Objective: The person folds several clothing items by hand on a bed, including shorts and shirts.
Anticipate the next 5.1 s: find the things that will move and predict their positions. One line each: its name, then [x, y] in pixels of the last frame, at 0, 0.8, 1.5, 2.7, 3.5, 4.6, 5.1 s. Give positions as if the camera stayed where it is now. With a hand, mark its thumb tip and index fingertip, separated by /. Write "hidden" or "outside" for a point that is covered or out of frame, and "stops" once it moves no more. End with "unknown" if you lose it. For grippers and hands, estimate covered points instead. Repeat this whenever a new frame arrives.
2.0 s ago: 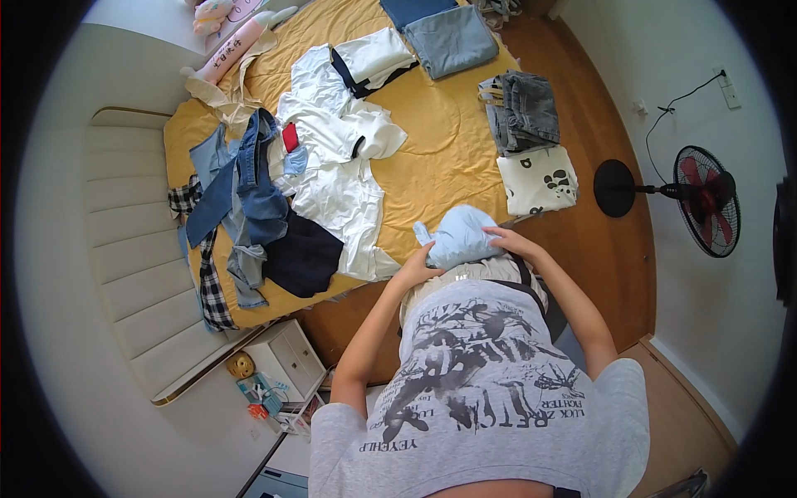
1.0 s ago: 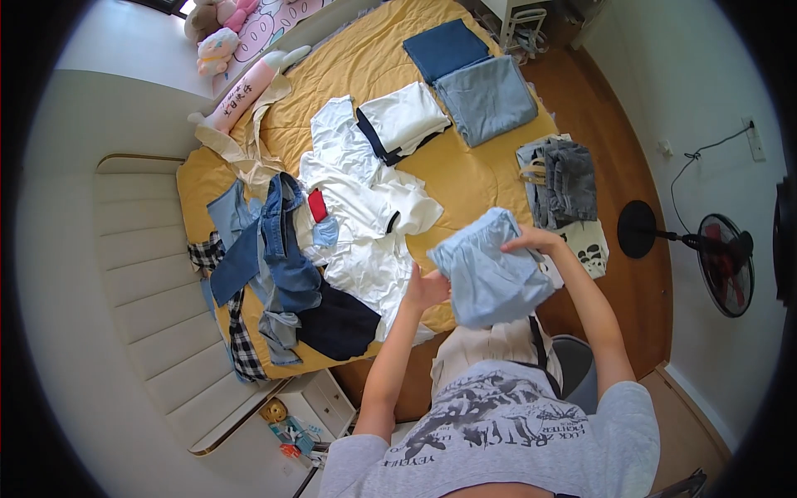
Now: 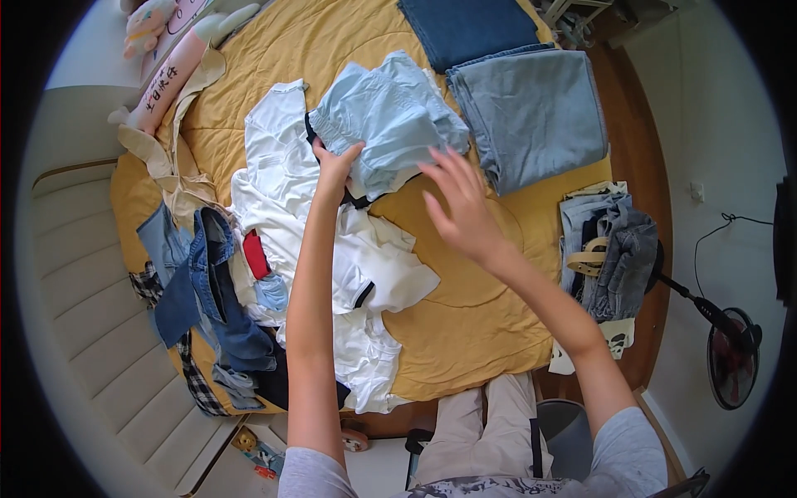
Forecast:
light blue shorts: [386, 124] [387, 147] [385, 129] stops
cream shirt with red collar: [252, 269] [252, 269] [252, 269] [259, 342] outside outside outside
crumpled sky-blue garment: [271, 294] [271, 294] [272, 284] [259, 284] stops
left hand: [361, 142]/[335, 130] [358, 176]/[338, 155] [291, 287]/[281, 282] [273, 370]/[271, 371] outside outside outside
right hand: [432, 196]/[428, 168] [470, 122]/[469, 104] [522, 366]/[524, 352] [512, 398]/[509, 394] outside outside outside/[598, 482]

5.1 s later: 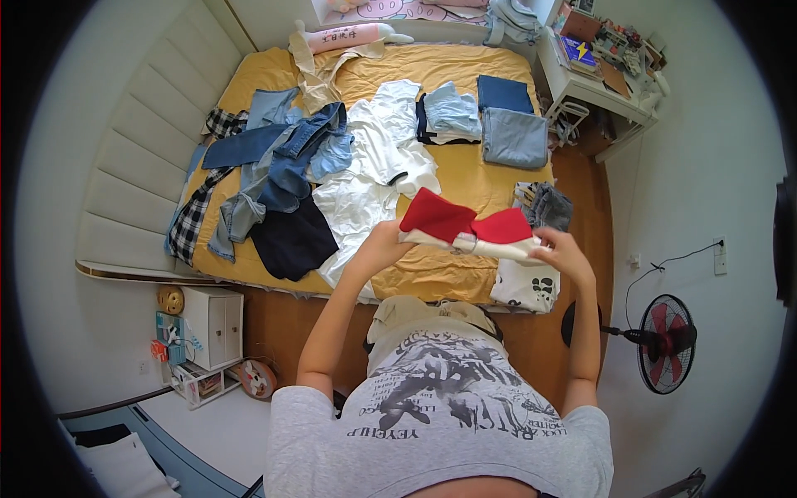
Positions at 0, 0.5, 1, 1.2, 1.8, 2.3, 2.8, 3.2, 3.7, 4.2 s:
cream shirt with red collar: [471, 239] [490, 266] [501, 262] [522, 242] [509, 262] [447, 266] [438, 246] [442, 217] [464, 160] [481, 144]
left hand: [418, 244]/[417, 225] [331, 233]/[340, 234] [387, 221]/[424, 212] [415, 192]/[431, 171] [412, 226]/[433, 232] [342, 215]/[350, 211] [299, 202]/[305, 201] [286, 193]/[291, 188] [307, 121]/[289, 116] [343, 102]/[343, 86]
right hand: [531, 250]/[536, 237] [619, 301]/[614, 285] [538, 252]/[547, 247] [577, 230]/[572, 232] [531, 268]/[527, 265] [508, 281]/[507, 275] [559, 273]/[544, 254] [571, 213]/[563, 210] [620, 160]/[616, 147] [617, 144]/[616, 133]

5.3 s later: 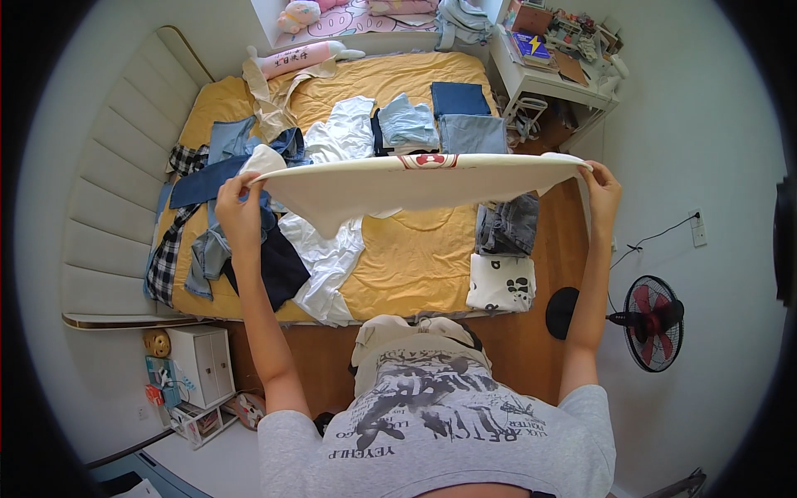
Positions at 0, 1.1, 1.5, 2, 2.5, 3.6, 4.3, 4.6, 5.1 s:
cream shirt with red collar: [421, 182] [519, 290] [522, 306] [483, 280] [457, 287] [450, 294] [443, 293] [446, 291] [448, 287]
left hand: [260, 179]/[254, 175] [491, 332]/[510, 275] [509, 313]/[502, 302] [506, 316]/[512, 312] [502, 320]/[510, 312] [497, 325]/[501, 315] [490, 322]/[495, 311] stops
right hand: [584, 166]/[585, 163] [610, 220]/[590, 227] [642, 232]/[630, 239] [543, 277]/[549, 261] [518, 307]/[509, 298] [514, 320]/[523, 312] [510, 316]/[516, 306] [514, 314]/[519, 305] [514, 299]/[516, 282]

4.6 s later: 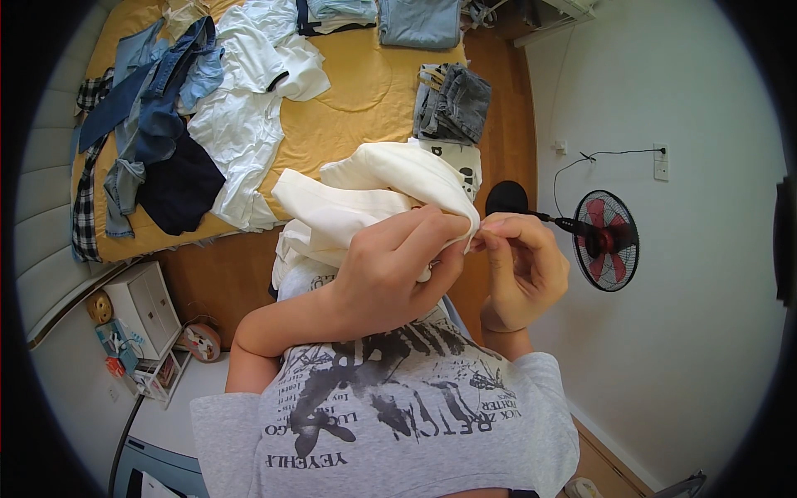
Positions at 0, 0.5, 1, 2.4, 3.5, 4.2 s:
cream shirt with red collar: [384, 197] [386, 191] [401, 181] [365, 234] [393, 73] [386, 108]
left hand: [452, 243]/[463, 229] [452, 245]/[461, 235] [326, 145]/[329, 137] [275, 308]/[276, 301] [189, 94]/[185, 95] [193, 82]/[195, 70]
right hand: [484, 233]/[494, 222] [484, 210]/[491, 188] [496, 170]/[498, 158] [483, 244]/[481, 240] [579, 132]/[583, 129] [555, 125]/[557, 115]

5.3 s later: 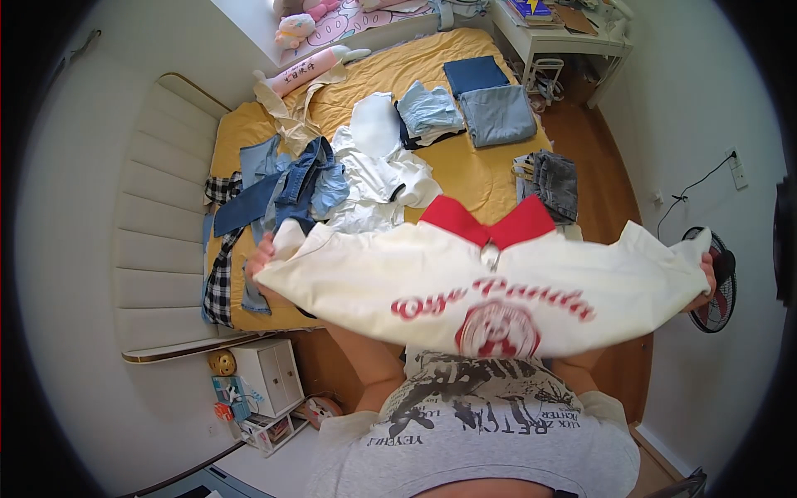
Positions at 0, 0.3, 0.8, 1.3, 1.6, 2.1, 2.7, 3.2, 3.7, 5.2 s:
cream shirt with red collar: [486, 286] [486, 296] [503, 268] [509, 278] [482, 259] [481, 281] [447, 202] [458, 236] stops
left hand: [268, 253]/[270, 253] [511, 231]/[498, 214] [535, 239]/[520, 216] [528, 225]/[513, 209] [467, 215]/[450, 206] [411, 259]/[406, 256] [416, 238]/[418, 232] [436, 335]/[435, 335] [462, 397]/[470, 398] [457, 411]/[462, 400]
right hand: [676, 250]/[685, 251] [519, 222]/[514, 211] [539, 238]/[525, 224] [535, 240]/[525, 218] [506, 317]/[512, 291] [552, 267]/[559, 264] [504, 212]/[498, 211] [517, 291]/[518, 289] [538, 355]/[540, 354] [498, 315]/[500, 311]

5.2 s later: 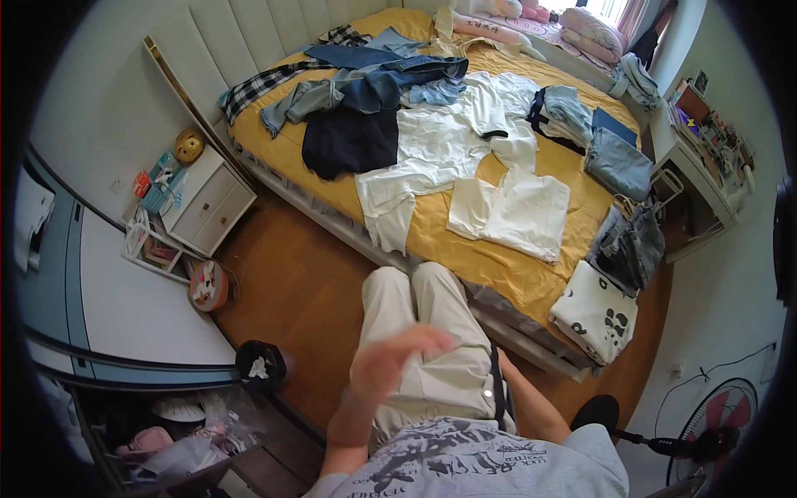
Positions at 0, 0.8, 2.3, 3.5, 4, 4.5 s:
cream shirt with red collar: [517, 212] [517, 212] [506, 230] [504, 236] [504, 238] [508, 246]
left hand: [378, 370]/[408, 355] [447, 259]/[450, 260] [429, 255]/[430, 256] [488, 191]/[486, 181] [479, 194]/[474, 196] [478, 190]/[475, 194]
right hand: [472, 347]/[474, 347] [517, 265]/[510, 261] [488, 220]/[489, 210] [517, 207]/[512, 199] [501, 180]/[501, 165] [538, 197]/[544, 197]

